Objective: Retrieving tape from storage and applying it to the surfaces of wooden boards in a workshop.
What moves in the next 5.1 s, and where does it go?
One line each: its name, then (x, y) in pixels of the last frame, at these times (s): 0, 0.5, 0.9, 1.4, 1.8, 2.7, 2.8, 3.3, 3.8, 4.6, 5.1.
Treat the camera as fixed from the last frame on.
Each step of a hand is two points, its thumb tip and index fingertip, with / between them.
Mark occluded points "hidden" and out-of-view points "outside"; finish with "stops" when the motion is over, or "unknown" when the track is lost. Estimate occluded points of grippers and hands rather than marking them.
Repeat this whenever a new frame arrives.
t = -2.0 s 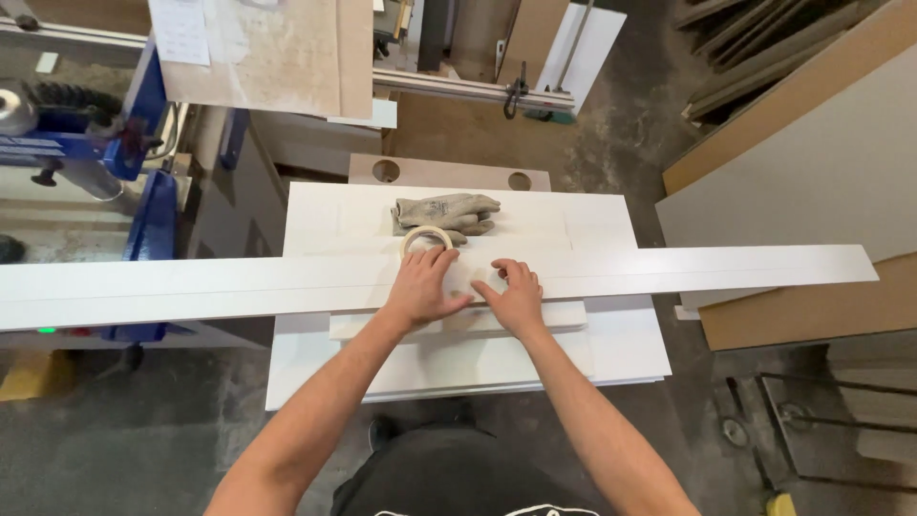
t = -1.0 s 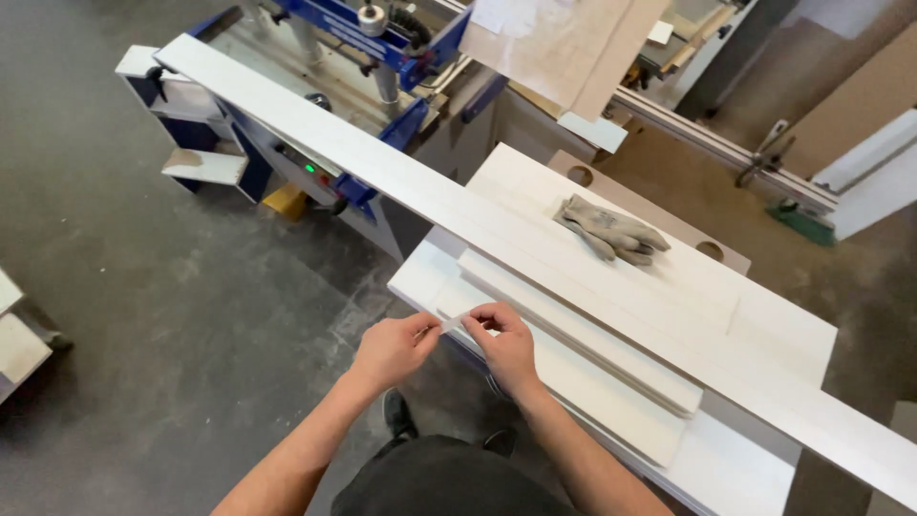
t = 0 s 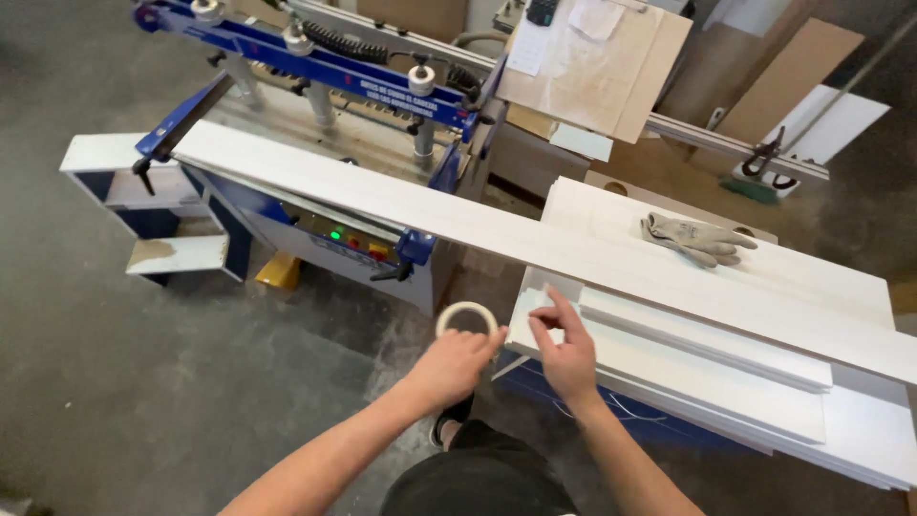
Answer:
roll of masking tape: (467, 325) (630, 274) (550, 235) (607, 268) (621, 266) (621, 266) (621, 266) (621, 266) (621, 266) (630, 272) (557, 245)
left hand: (481, 361)/(505, 333) (625, 304)/(655, 301) (536, 289)/(550, 227) (448, 261)/(468, 199) (441, 262)/(465, 197) (457, 255)/(478, 215) (457, 255)/(477, 214) (458, 255)/(478, 213) (458, 254)/(478, 213) (600, 313)/(627, 298) (552, 244)/(552, 241)
right hand: (532, 324)/(549, 292) (615, 323)/(643, 302) (574, 292)/(602, 279) (597, 264)/(623, 242) (491, 229)/(497, 223) (484, 233)/(500, 233) (483, 233)/(500, 233) (476, 235)/(504, 237) (495, 214)/(509, 240) (637, 315)/(654, 298) (580, 246)/(588, 232)

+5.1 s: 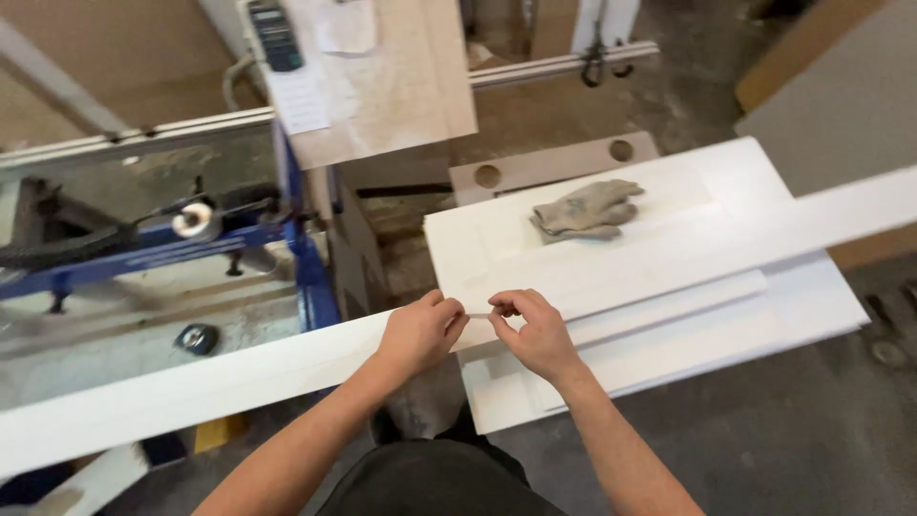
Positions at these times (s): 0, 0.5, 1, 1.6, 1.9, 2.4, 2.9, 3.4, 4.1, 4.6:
roll of masking tape: (466, 323) (382, 338) (300, 353) (294, 357) (294, 357) (294, 357) (294, 357) (294, 357) (294, 356) outside
left hand: (460, 324)/(459, 316) (287, 371)/(282, 379) (312, 386)/(333, 368) (14, 492)/outside outside outside outside (6, 476)/(7, 407) (285, 396)/(288, 362) outside
right hand: (490, 322)/(488, 303) (290, 369)/(290, 373) (198, 489)/(207, 480) (93, 446)/(103, 436) outside outside/(2, 425) (3, 436)/(43, 394) (6, 414)/(35, 397) outside outside

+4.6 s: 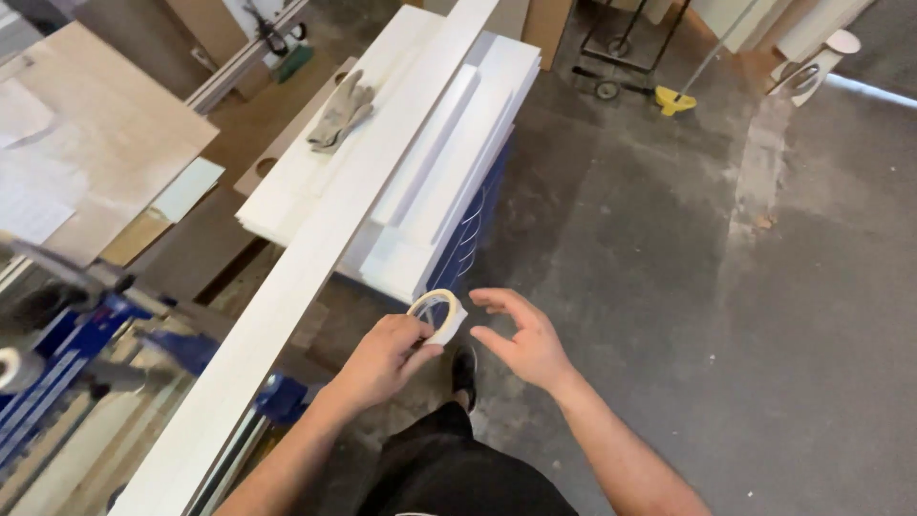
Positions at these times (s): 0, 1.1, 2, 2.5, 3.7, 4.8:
roll of masking tape: (436, 315) hidden (427, 82) (427, 82) (427, 82) (470, 14)
left hand: (440, 349)/(428, 340) (558, 41)/(553, 52) (489, 32)/(452, 23) outside (507, 1)/outside outside
right hand: (474, 332)/(473, 298) (566, 35)/(571, 36) outside outside outside outside

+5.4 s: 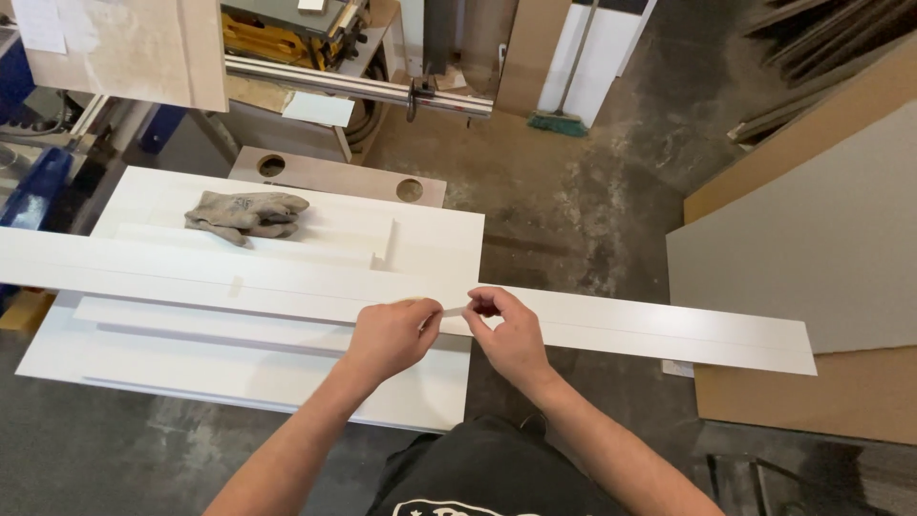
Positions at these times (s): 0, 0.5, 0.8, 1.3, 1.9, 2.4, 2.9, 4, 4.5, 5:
roll of masking tape: (426, 318) (392, 301) (375, 293) stops
left hand: (440, 319)/(438, 315) (443, 328)/(434, 333) (397, 306)/(415, 282) (596, 377)/(592, 312) (737, 378)/(757, 311) (737, 377)/(743, 315) (742, 378)/(747, 317) (746, 378)/(748, 318) (740, 379)/(744, 318) (736, 377)/(745, 319)
right hand: (465, 316)/(468, 294) (453, 331)/(460, 333) (518, 348)/(528, 323) (864, 402)/(895, 396) (857, 383)/(859, 377) (801, 346)/(816, 333) (809, 349)/(826, 339) (781, 336)/(799, 319) (776, 336)/(791, 326) (766, 336)/(774, 326)

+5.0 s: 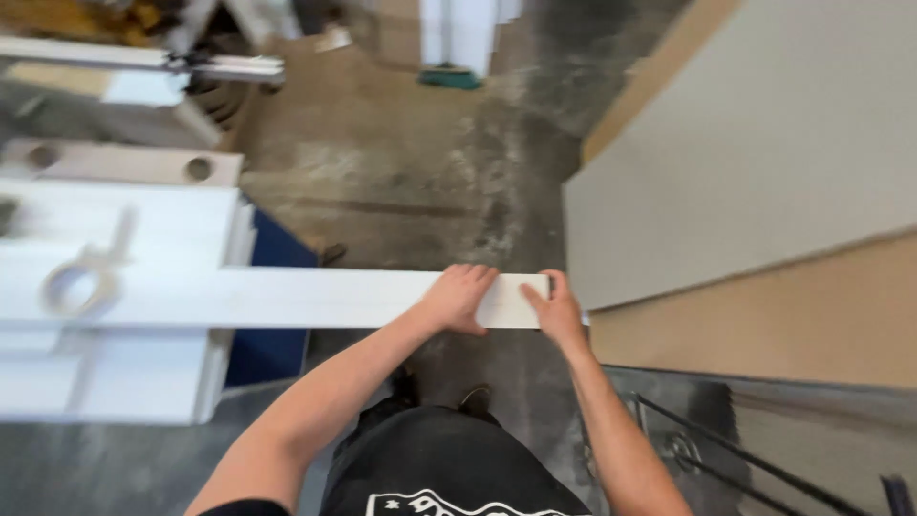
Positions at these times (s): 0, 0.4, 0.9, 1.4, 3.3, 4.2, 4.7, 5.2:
roll of masking tape: (77, 288) (77, 288) (77, 288) outside hidden hidden outside outside
pair of grey work gloves: (6, 215) (6, 215) (6, 215) (6, 215) (6, 215) outside outside outside
left hand: (480, 332)/(493, 272) (444, 369)/(430, 309) outside outside outside outside outside outside
right hand: (521, 287)/(541, 275) (539, 275)/(559, 263) (123, 357)/(137, 354) outside/(12, 359) outside outside outside outside

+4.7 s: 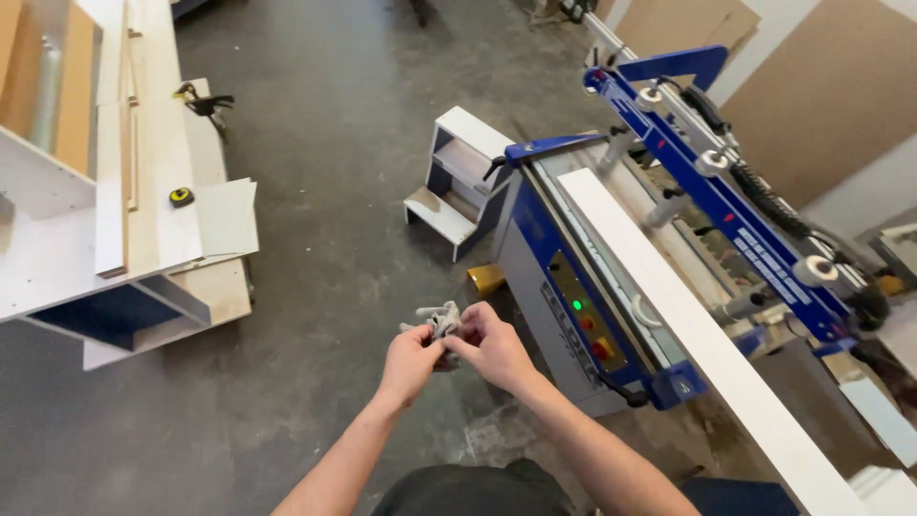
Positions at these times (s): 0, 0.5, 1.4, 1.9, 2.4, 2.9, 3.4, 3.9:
pair of grey work gloves: (441, 328) (374, 293) (426, 160) (459, 215) (401, 392) outside hidden hidden
left hand: (449, 340)/(447, 345) (380, 319)/(377, 321) (422, 207)/(410, 204) (413, 234)/(398, 216) (408, 363)/(397, 337) outside outside outside
right hand: (447, 344)/(462, 325) (385, 294)/(391, 303) (413, 128)/(396, 116) (444, 139)/(473, 145) (383, 333)/(375, 333) outside outside outside

